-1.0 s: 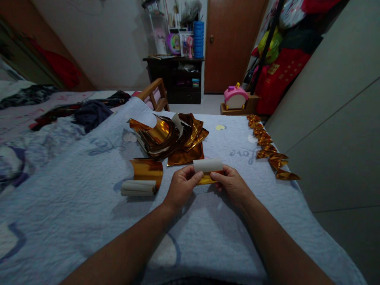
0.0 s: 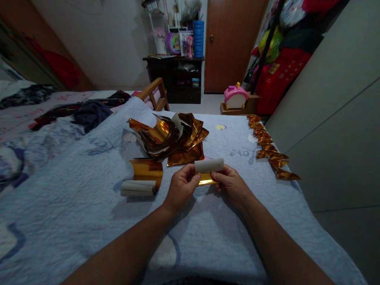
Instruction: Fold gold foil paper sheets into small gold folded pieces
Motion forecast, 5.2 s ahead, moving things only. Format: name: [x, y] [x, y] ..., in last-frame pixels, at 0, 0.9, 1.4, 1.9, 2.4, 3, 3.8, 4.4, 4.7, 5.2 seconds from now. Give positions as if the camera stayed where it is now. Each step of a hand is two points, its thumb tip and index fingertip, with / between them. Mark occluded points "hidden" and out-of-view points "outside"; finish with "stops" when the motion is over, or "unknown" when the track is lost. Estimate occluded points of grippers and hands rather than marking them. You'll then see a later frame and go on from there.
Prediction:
left hand: [203, 174]/[204, 171] [202, 181]/[196, 171] [204, 176]/[204, 179] [203, 177]/[201, 182] [203, 179]/[205, 181] [203, 178]/[203, 182] [201, 171]/[201, 171] [202, 171]/[201, 171] [202, 172]/[199, 174] [202, 171]/[201, 171]
right hand: [210, 174]/[206, 165] [211, 174]/[208, 166] [211, 173]/[209, 166] [210, 175]/[206, 167] [210, 176]/[206, 170] [209, 176]/[206, 170] [211, 173]/[207, 166] [212, 173]/[211, 172] stops

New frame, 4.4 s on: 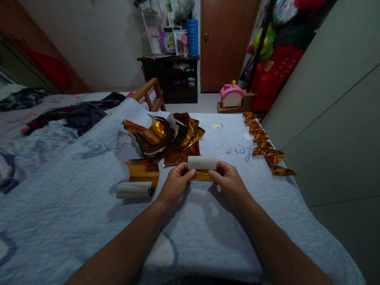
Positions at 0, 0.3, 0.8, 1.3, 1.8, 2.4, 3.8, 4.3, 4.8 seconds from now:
gold foil sheet with white backing: [202, 168] [202, 168] [202, 167] [201, 163] [203, 164] [204, 165] [206, 173] [206, 190] [203, 169]
left hand: [198, 170]/[197, 171] [198, 171]/[196, 173] [198, 170]/[197, 170] [199, 169]/[198, 161] [201, 170]/[200, 163] [202, 172]/[201, 164] [202, 174]/[197, 162] [207, 179]/[206, 169] [199, 171]/[192, 169]
right hand: [207, 172]/[207, 171] [208, 171]/[208, 171] [208, 173]/[208, 170] [203, 177]/[205, 165] [205, 175]/[205, 167] [206, 174]/[205, 166] [212, 166]/[212, 169] [204, 177]/[204, 175] [208, 171]/[210, 164]

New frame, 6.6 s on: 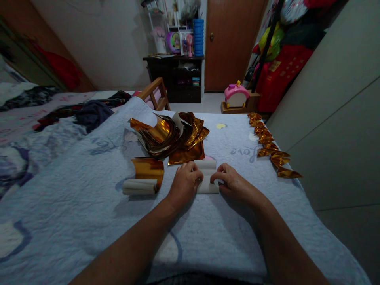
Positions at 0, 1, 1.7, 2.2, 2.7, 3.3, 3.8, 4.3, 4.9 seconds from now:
left hand: [196, 178]/[202, 180] [199, 179]/[202, 182] [198, 178]/[197, 181] [197, 177]/[196, 180] [194, 175]/[194, 179] [194, 178]/[193, 181] [192, 177]/[192, 180] [193, 177]/[193, 180] [199, 179]/[201, 181]
right hand: [223, 186]/[210, 184] [214, 180]/[212, 187] [212, 178]/[212, 182] [213, 177]/[213, 182] [213, 177]/[214, 182] [214, 177]/[214, 182] [214, 177]/[214, 182] [214, 176]/[214, 181] [215, 177]/[215, 176]

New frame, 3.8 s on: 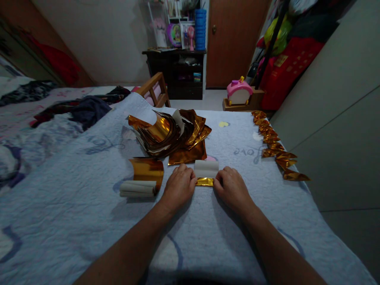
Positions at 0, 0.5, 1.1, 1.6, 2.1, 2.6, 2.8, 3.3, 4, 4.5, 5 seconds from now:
gold foil sheet with white backing: [205, 174] [205, 174] [207, 173] [206, 173] [205, 173] [204, 173] [204, 173] [206, 173] [207, 173] [212, 165] [212, 167]
left hand: [194, 178]/[194, 182] [194, 178]/[194, 181] [201, 180]/[203, 182] [201, 190]/[205, 187] [199, 194]/[206, 183] [204, 207]/[206, 184] [202, 207]/[205, 184] [200, 208]/[202, 187] [201, 208]/[202, 187] [202, 196]/[199, 181] [208, 162]/[209, 166]
right hand: [217, 179]/[217, 183] [216, 177]/[217, 182] [217, 178]/[218, 177] [214, 177]/[213, 180] [209, 183]/[205, 185] [207, 178]/[208, 178] [205, 179]/[207, 176] [216, 179]/[216, 162] [214, 174]/[216, 172] [218, 172]/[215, 170] [217, 172]/[213, 166]

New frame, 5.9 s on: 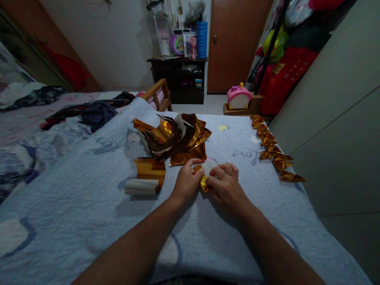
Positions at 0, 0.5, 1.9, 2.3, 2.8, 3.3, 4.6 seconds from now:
left hand: [206, 169]/[203, 163] [199, 173]/[202, 168] [204, 189]/[205, 190] [204, 188]/[203, 190] stops
right hand: [207, 186]/[204, 186] [211, 190]/[207, 193] [210, 187]/[211, 194] [211, 187]/[212, 192] [211, 185]/[212, 193] [211, 186]/[213, 192] [213, 190]/[211, 193]

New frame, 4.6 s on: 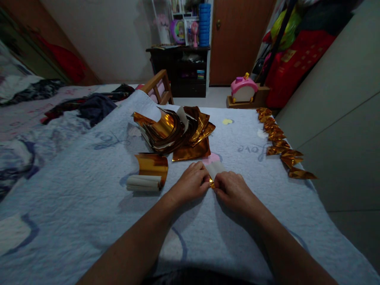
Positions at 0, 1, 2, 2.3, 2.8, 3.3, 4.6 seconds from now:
gold foil sheet with white backing: [213, 175] [213, 175] [214, 176] [215, 176] [214, 174] [211, 172] [211, 168]
left hand: [207, 182]/[208, 185] [211, 185]/[208, 185] [212, 184]/[209, 184] [211, 183]/[209, 183] [211, 184]/[211, 172] [213, 185]/[210, 161] [216, 179]/[204, 151]
right hand: [218, 187]/[216, 189] [217, 184]/[218, 189] [215, 184]/[214, 165] [216, 184]/[213, 164] [223, 180]/[218, 158] [215, 184]/[213, 161] [217, 180]/[216, 155]

